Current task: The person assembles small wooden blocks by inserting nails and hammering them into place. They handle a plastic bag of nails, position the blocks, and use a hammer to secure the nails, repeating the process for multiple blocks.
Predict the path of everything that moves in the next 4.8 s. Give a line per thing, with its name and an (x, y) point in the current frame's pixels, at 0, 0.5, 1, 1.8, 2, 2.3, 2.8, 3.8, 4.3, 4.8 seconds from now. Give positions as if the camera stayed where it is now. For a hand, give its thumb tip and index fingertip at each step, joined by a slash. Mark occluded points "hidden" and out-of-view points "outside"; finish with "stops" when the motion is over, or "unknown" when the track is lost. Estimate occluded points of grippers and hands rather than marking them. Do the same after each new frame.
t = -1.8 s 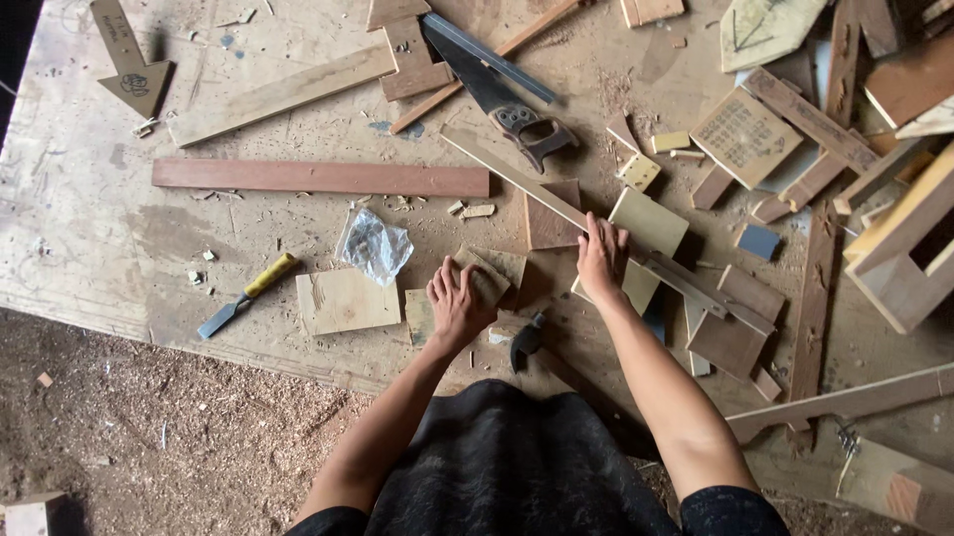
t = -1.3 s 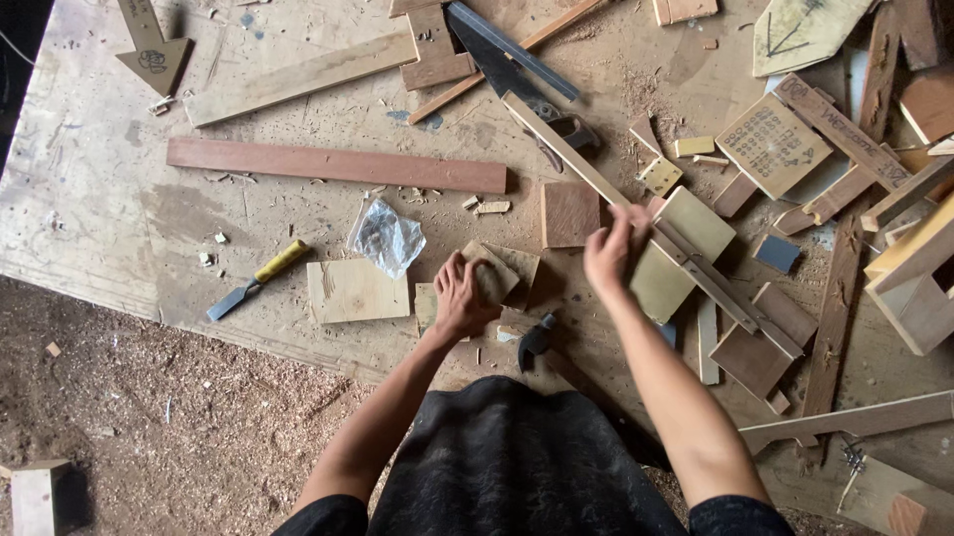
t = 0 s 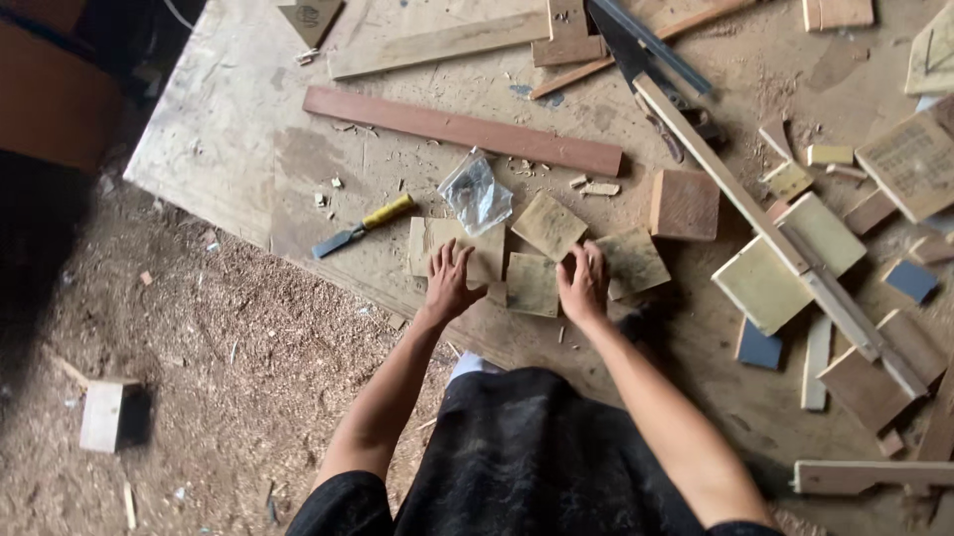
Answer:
clear plastic bag of nails: (475, 194) (475, 194) (475, 194) (436, 192) (427, 197) stops
rectangular light plywood board: (455, 250) (432, 267) (430, 270) (453, 268) (453, 268) (450, 270) (452, 268) (465, 259) (467, 251) (459, 249)
square wooden block with a pale face: (549, 225) (543, 262) (507, 261) (509, 266) (511, 264) (507, 264) (510, 263) (490, 247) (516, 239) (494, 242)
dark-stained square wooden block: (632, 264) (615, 284) stops
left hand: (487, 289)/(471, 244) (471, 300)/(457, 237) (463, 310)/(453, 239) (416, 202)/(431, 210) (429, 226)/(413, 206) (482, 311)/(476, 244) (483, 309)/(483, 244) (481, 282)/(490, 225) (497, 295)/(466, 208) (482, 292)/(459, 205)
right hand: (558, 266)/(576, 243) (550, 267)/(566, 261) (502, 274)/(517, 270) (503, 285)/(514, 280) (504, 283)/(515, 286) (500, 283)/(511, 279) (503, 283)/(512, 282) (470, 283)/(512, 238) (542, 260)/(524, 234) (481, 252)/(525, 223)

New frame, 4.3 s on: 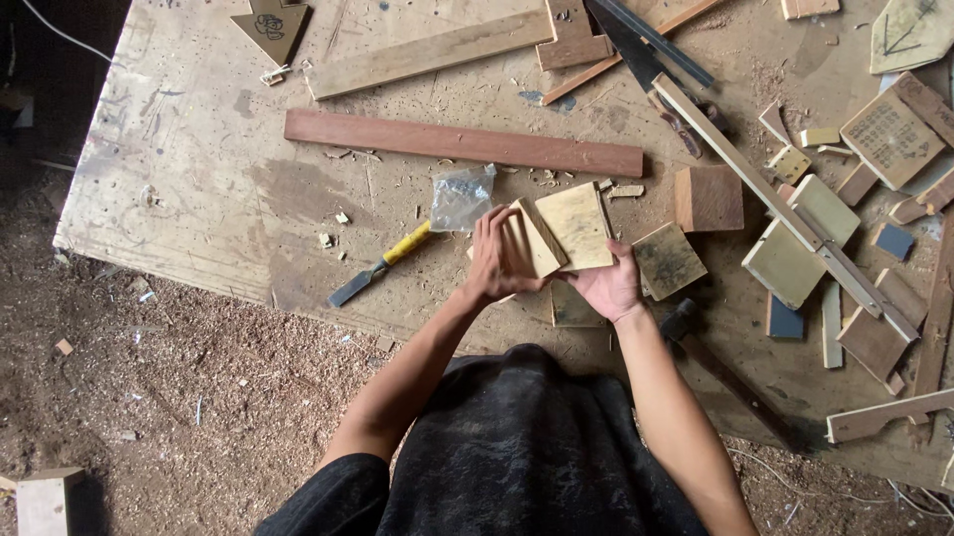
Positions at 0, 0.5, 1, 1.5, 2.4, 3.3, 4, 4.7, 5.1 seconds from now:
rectangular light plywood board: (514, 249) (509, 247) (509, 251) (513, 253) (513, 244) (540, 210) (501, 223) (509, 223) (501, 230)
square wooden block with a pale face: (575, 228) (549, 235) (547, 233) (552, 237) (553, 238) (561, 229) (562, 265) (548, 229) (548, 231)
left hand: (548, 289)/(509, 205) (535, 288)/(505, 203) (517, 242)/(511, 202) (531, 241)/(515, 204) (517, 244)/(521, 224) (543, 246)/(528, 218) (512, 252)/(500, 199) (529, 273)/(511, 200) (526, 252)/(514, 191)
right hand: (610, 244)/(571, 224) (544, 246)/(567, 213) (531, 253)/(578, 208) (540, 252)/(573, 217) (567, 296)/(551, 197) (550, 241)/(564, 187) (571, 258)/(576, 247) (544, 207)/(548, 195) (543, 206)/(545, 194)

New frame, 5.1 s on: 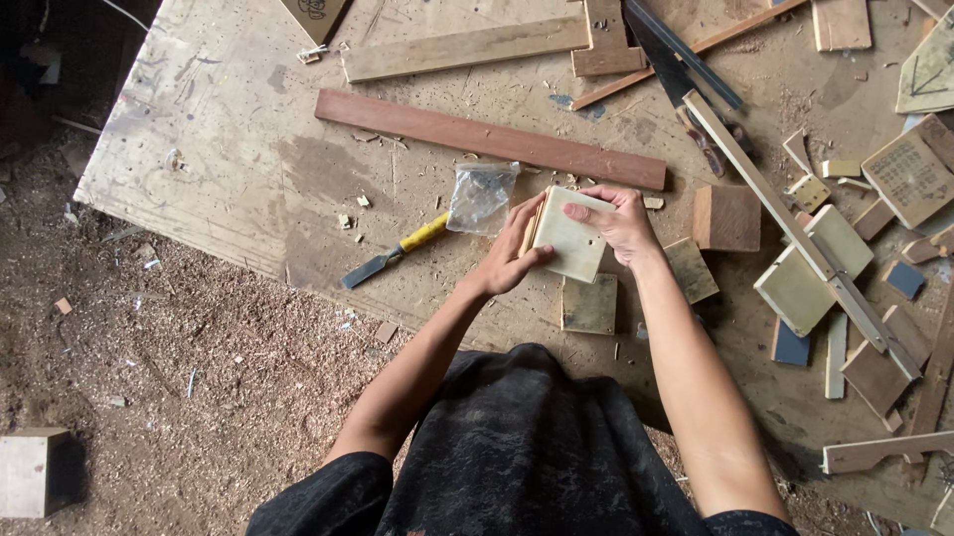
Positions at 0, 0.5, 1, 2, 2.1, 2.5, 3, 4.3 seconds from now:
clear plastic bag of nails: (483, 197) (483, 197) (483, 197) (483, 197) (483, 197) (490, 189) (542, 205) (585, 198)
rectangular light plywood board: (532, 228) (542, 223) (540, 231) (557, 245) (554, 240) (565, 261) stops
square wooden block with a pale face: (571, 234) (576, 232) (599, 236) (627, 278) (619, 277) (605, 281) (621, 288) (643, 268)
left hand: (549, 253)/(541, 190) (550, 244)/(543, 190) (580, 236)/(564, 192) (601, 278)/(595, 235) (580, 278)/(577, 245) (477, 234)/(479, 212) (509, 206)/(509, 199) (547, 231)/(529, 210)
right hand: (569, 208)/(571, 197) (570, 208)/(571, 197) (596, 214)/(604, 200) (612, 259)/(619, 254) (601, 262)/(612, 258) (592, 265)/(626, 254) (579, 285)/(627, 262) (590, 219)/(593, 214)

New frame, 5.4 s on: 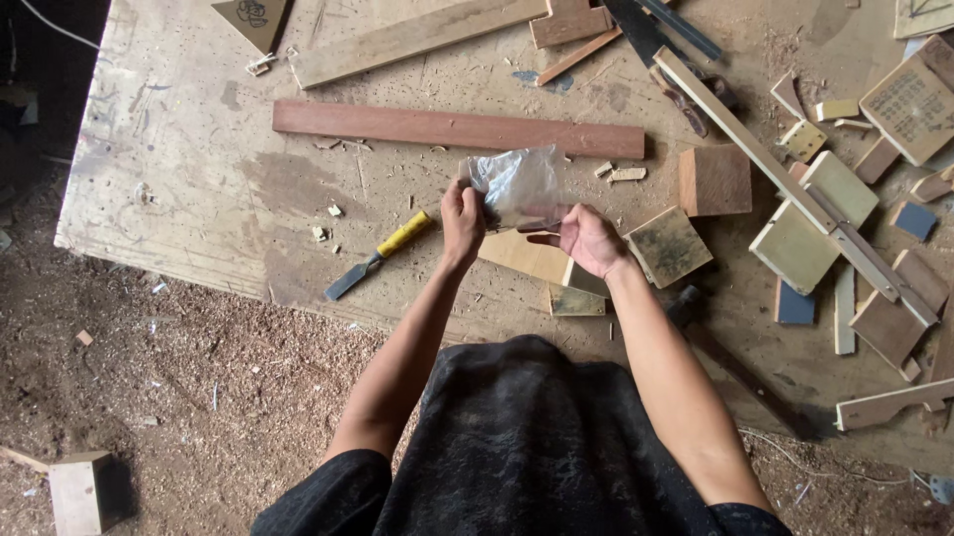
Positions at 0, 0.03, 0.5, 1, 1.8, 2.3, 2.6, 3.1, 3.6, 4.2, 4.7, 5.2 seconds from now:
clear plastic bag of nails: (516, 188) (514, 186) (505, 198) (509, 196) (500, 217) (510, 188) (514, 189) (523, 198) (526, 207) (543, 174) (610, 203) (617, 211)
rectangular light plywood board: (525, 255) (525, 255) (525, 255) (525, 255) (525, 255) (525, 255) (525, 255) (525, 255) (525, 255) (525, 255) (514, 234) (508, 240)
left hand: (471, 187)/(483, 188) (469, 186)/(482, 187) (463, 193)/(475, 180) (475, 190)/(486, 180) (471, 207)/(481, 190) (489, 213)/(495, 209) (497, 211)/(502, 206) (504, 219)/(511, 215) (506, 226)/(512, 222) (509, 198)/(516, 196) (553, 263)/(543, 219) (544, 307)/(554, 225)
right hand: (560, 211)/(524, 210) (558, 208)/(523, 207) (518, 237)/(507, 221) (512, 226)/(508, 215) (527, 241)/(523, 236) (520, 217)/(515, 210) (527, 216)/(527, 197) (531, 224)/(531, 221) (548, 237)/(544, 233) (579, 193)/(575, 195) (641, 216)/(635, 216) (642, 266)/(634, 259)

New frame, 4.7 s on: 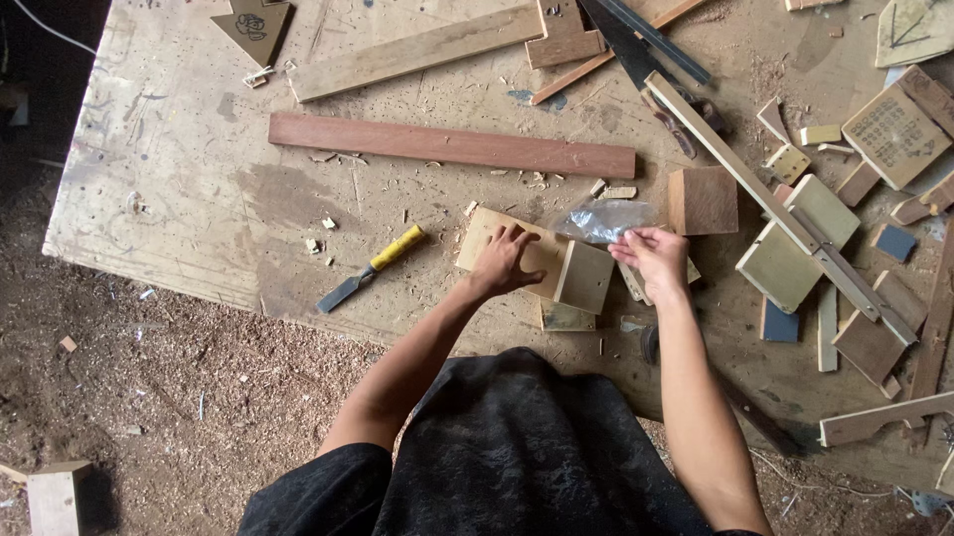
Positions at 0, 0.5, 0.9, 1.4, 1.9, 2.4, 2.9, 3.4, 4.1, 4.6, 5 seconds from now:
rectangular light plywood board: (511, 252) (505, 258) (505, 268) (509, 268) (468, 275) (465, 273) (453, 278) (430, 293) (416, 293) (419, 288) (419, 285)
square wooden block with a pale face: (584, 277) (584, 277) (592, 301) (562, 287) (451, 307) (438, 305) (433, 302) (435, 303) (440, 303) (441, 296) (438, 295)
left hand: (546, 279)/(536, 235) (537, 321)/(547, 240) (524, 313)/(544, 233) (510, 311)/(511, 212) (513, 305)/(516, 208) (515, 300)/(510, 205) (518, 305)/(504, 207) (515, 262)/(497, 203) (495, 254)/(483, 205) stops
right hand: (632, 234)/(626, 234) (633, 282)/(625, 275) (583, 310)/(599, 263) (550, 316)/(568, 226) (543, 303)/(533, 210) (544, 304)/(528, 206) (541, 302)/(520, 206) (527, 303)/(508, 205) (494, 236)/(518, 211) stops

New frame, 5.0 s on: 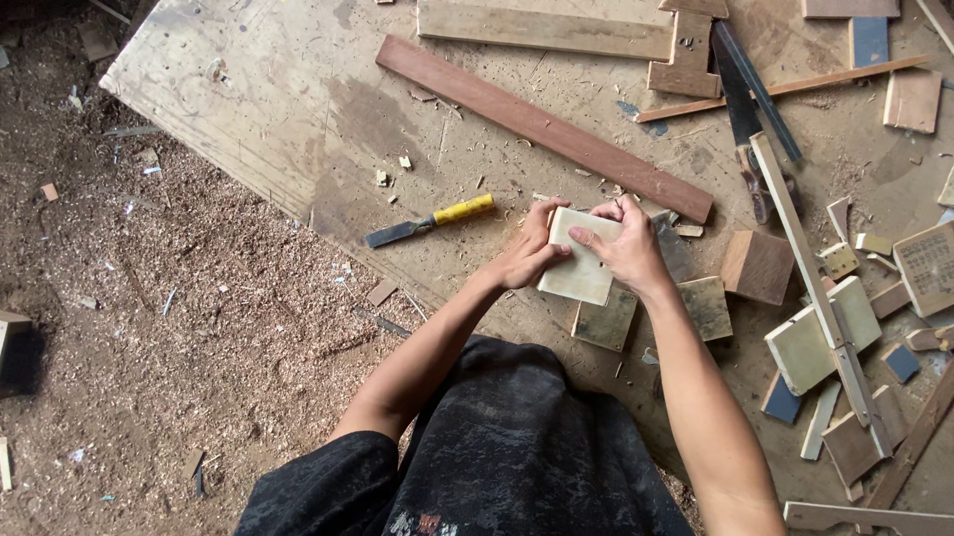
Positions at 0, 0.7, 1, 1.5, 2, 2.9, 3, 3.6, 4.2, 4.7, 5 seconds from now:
rectangular light plywood board: (546, 243) (542, 203) (567, 167) (580, 167) stops
square wooden block with a pale face: (580, 256) (609, 272) (571, 279) (568, 253) (568, 253) (530, 269) (528, 264) (545, 249) stops
small greenish square wooden block: (605, 320) (605, 320) (605, 320) (605, 320) (605, 320) (590, 299) (610, 298) stops
claw hammer with wooden handle: (703, 414) (703, 414) (703, 414) (703, 414) (703, 414) (646, 328) (633, 311) (616, 299) (616, 299) (617, 305) (613, 307)
yellow-handled chisel: (429, 220) (438, 208) (477, 183) stops
left hand: (566, 249)/(564, 202) (556, 207)/(535, 159) (598, 190)/(592, 132) (598, 287)/(604, 275) (551, 270)/(551, 262) (537, 270)/(540, 258) (531, 264)/(532, 250) (524, 251)/(526, 237) stops
right hand: (571, 233)/(595, 217) (609, 252)/(628, 259) (589, 272)/(591, 277) (601, 284)/(588, 273) (661, 352)/(681, 340) (623, 311)/(618, 321) (613, 299)/(608, 305) (575, 280)/(581, 291) (579, 281)/(579, 285) (579, 288)/(583, 297) (578, 294)/(580, 303)

